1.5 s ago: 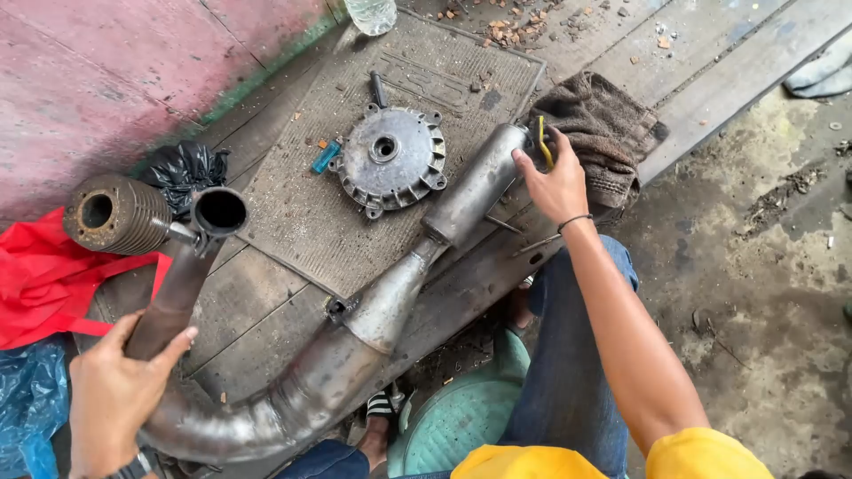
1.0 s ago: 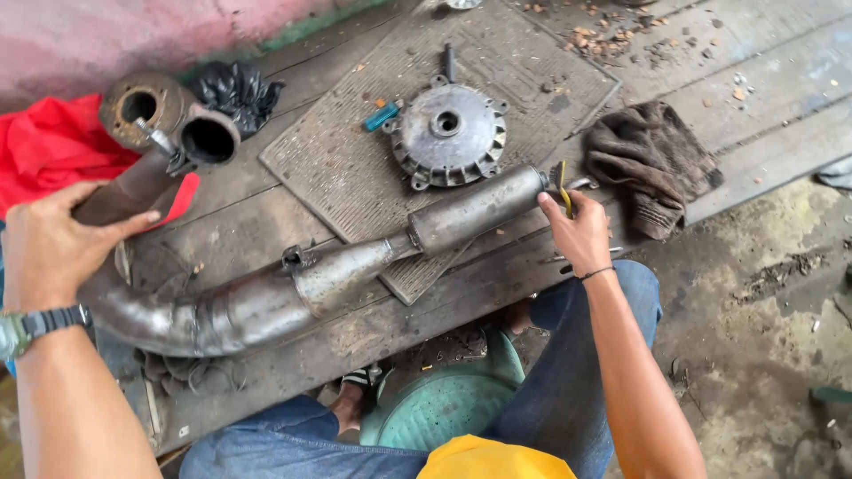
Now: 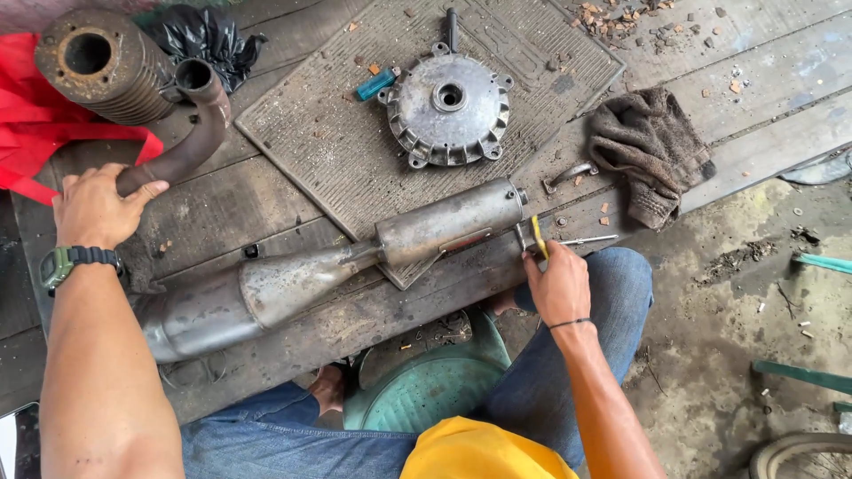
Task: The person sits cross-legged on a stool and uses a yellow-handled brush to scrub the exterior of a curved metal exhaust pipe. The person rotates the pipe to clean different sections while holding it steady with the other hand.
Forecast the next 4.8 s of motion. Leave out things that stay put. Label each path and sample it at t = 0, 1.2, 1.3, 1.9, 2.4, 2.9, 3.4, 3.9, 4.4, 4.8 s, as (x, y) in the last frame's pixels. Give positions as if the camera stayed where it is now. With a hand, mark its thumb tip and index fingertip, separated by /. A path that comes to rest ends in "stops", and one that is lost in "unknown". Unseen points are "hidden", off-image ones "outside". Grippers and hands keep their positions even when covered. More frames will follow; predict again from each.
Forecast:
curved metal exhaust pipe: (240, 301) (234, 307) (237, 314) (249, 351) (253, 350) (261, 346) (264, 344) (272, 340) stops
yellow-handled brush: (541, 243) (572, 265) (573, 269) (456, 341) (461, 333) (433, 300) (421, 282) (437, 296) (416, 292) (431, 318)
left hand: (165, 181)/(125, 169) (380, 281)/(343, 262) (383, 289)/(346, 273) (392, 327)/(357, 301) (391, 329)/(357, 299) (390, 325)/(364, 298) (394, 327)/(366, 297) (385, 323)/(368, 295) stops
right hand: (528, 257)/(539, 259) (575, 285)/(572, 259) (576, 290)/(576, 262) (463, 366)/(456, 315) (454, 358)/(443, 326) (409, 302)/(407, 303) (396, 280)/(390, 282) (395, 295)/(394, 297) (390, 283)/(372, 289) (403, 301)/(384, 307)

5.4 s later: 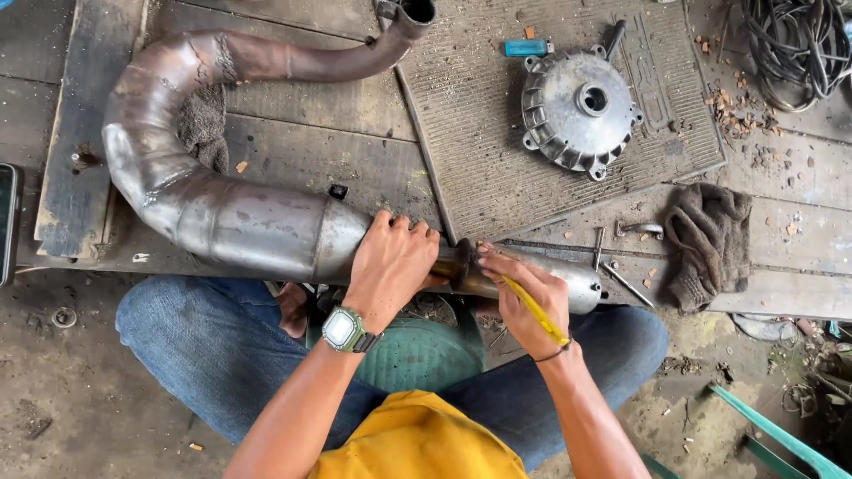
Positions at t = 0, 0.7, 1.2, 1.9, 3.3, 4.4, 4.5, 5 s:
yellow-handled brush: (524, 298) (527, 285) (517, 270) (524, 302) (537, 285) (504, 262) (525, 276) (522, 277)
left hand: (423, 270)/(422, 243) (426, 272)/(423, 242) (428, 274)/(423, 243) (431, 276)/(423, 242) (436, 285)/(426, 245) (425, 278)/(426, 245) stops
right hand: (491, 261)/(476, 257) (491, 256)/(482, 255) (486, 251)/(474, 252) (495, 271)/(477, 270) (509, 257)/(494, 254) (485, 240)/(471, 238) (494, 248)/(481, 247) (491, 250)/(479, 249)

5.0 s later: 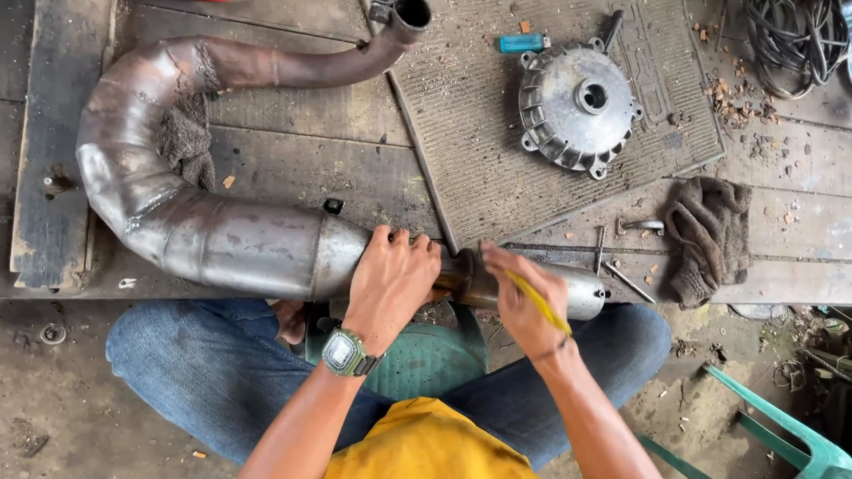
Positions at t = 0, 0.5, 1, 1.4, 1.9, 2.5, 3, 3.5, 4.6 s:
yellow-handled brush: (527, 290) (524, 299) (510, 313) (509, 298) (514, 334) (521, 322) (513, 285) (511, 317) (642, 345)
left hand: (423, 285)/(422, 256) (426, 278)/(422, 258) (422, 267)/(422, 258) (423, 267)/(422, 261) (424, 278)/(422, 260) (423, 276)/(422, 257) (426, 288)/(424, 257) (419, 281)/(424, 255) (506, 328)/(497, 261)
right hand: (493, 262)/(482, 262) (495, 270)/(478, 270) (484, 278)/(466, 274) (487, 264)/(473, 264) (490, 296)/(470, 296) (496, 288)/(476, 285) (490, 260)/(473, 252) (485, 290)/(465, 285) (615, 319)/(603, 307)

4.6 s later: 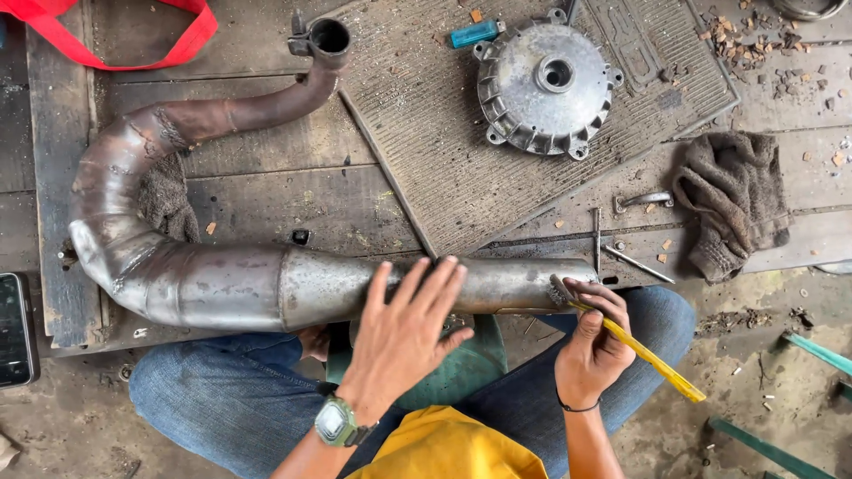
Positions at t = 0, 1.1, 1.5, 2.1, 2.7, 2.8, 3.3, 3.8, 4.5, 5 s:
curved metal exhaust pipe: (273, 287) (300, 278) (291, 292) (326, 293) stops
yellow-handled brush: (628, 338) (547, 323) (537, 309) (508, 287) (502, 303) (505, 290) (499, 306) (499, 298) (489, 298) (500, 302)
left hand: (478, 334)/(464, 266) (448, 289)/(412, 241) (427, 289)/(374, 249) (485, 281)/(448, 256) stops
right hand: (595, 313)/(585, 299) (551, 342)/(550, 331) (541, 318)/(542, 305) (509, 291)/(501, 287) (503, 312)/(490, 328) (508, 293)/(495, 315) (501, 311)/(492, 335) (500, 299)/(492, 327) (492, 302)/(481, 329) (502, 307)/(491, 336)

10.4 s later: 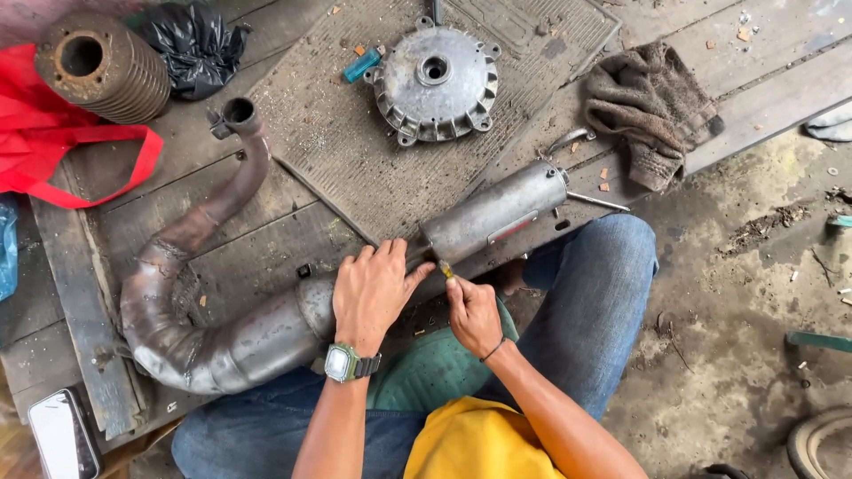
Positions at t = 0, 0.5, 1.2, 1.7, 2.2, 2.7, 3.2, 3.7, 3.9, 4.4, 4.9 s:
yellow-handled brush: (450, 277) (450, 278) (467, 264) (461, 262) (461, 265) (496, 237) (605, 234) (529, 222) (545, 215) (517, 231) (527, 230)
right hand: (452, 279)/(458, 309) (453, 284)/(459, 313) (468, 270)/(470, 302) (464, 265)/(468, 299) (465, 272)/(469, 308) (498, 242)/(507, 278) (578, 223)/(591, 229) (487, 229)/(514, 229) (502, 222)/(527, 220) (473, 238)/(497, 238) (481, 234)/(505, 232)

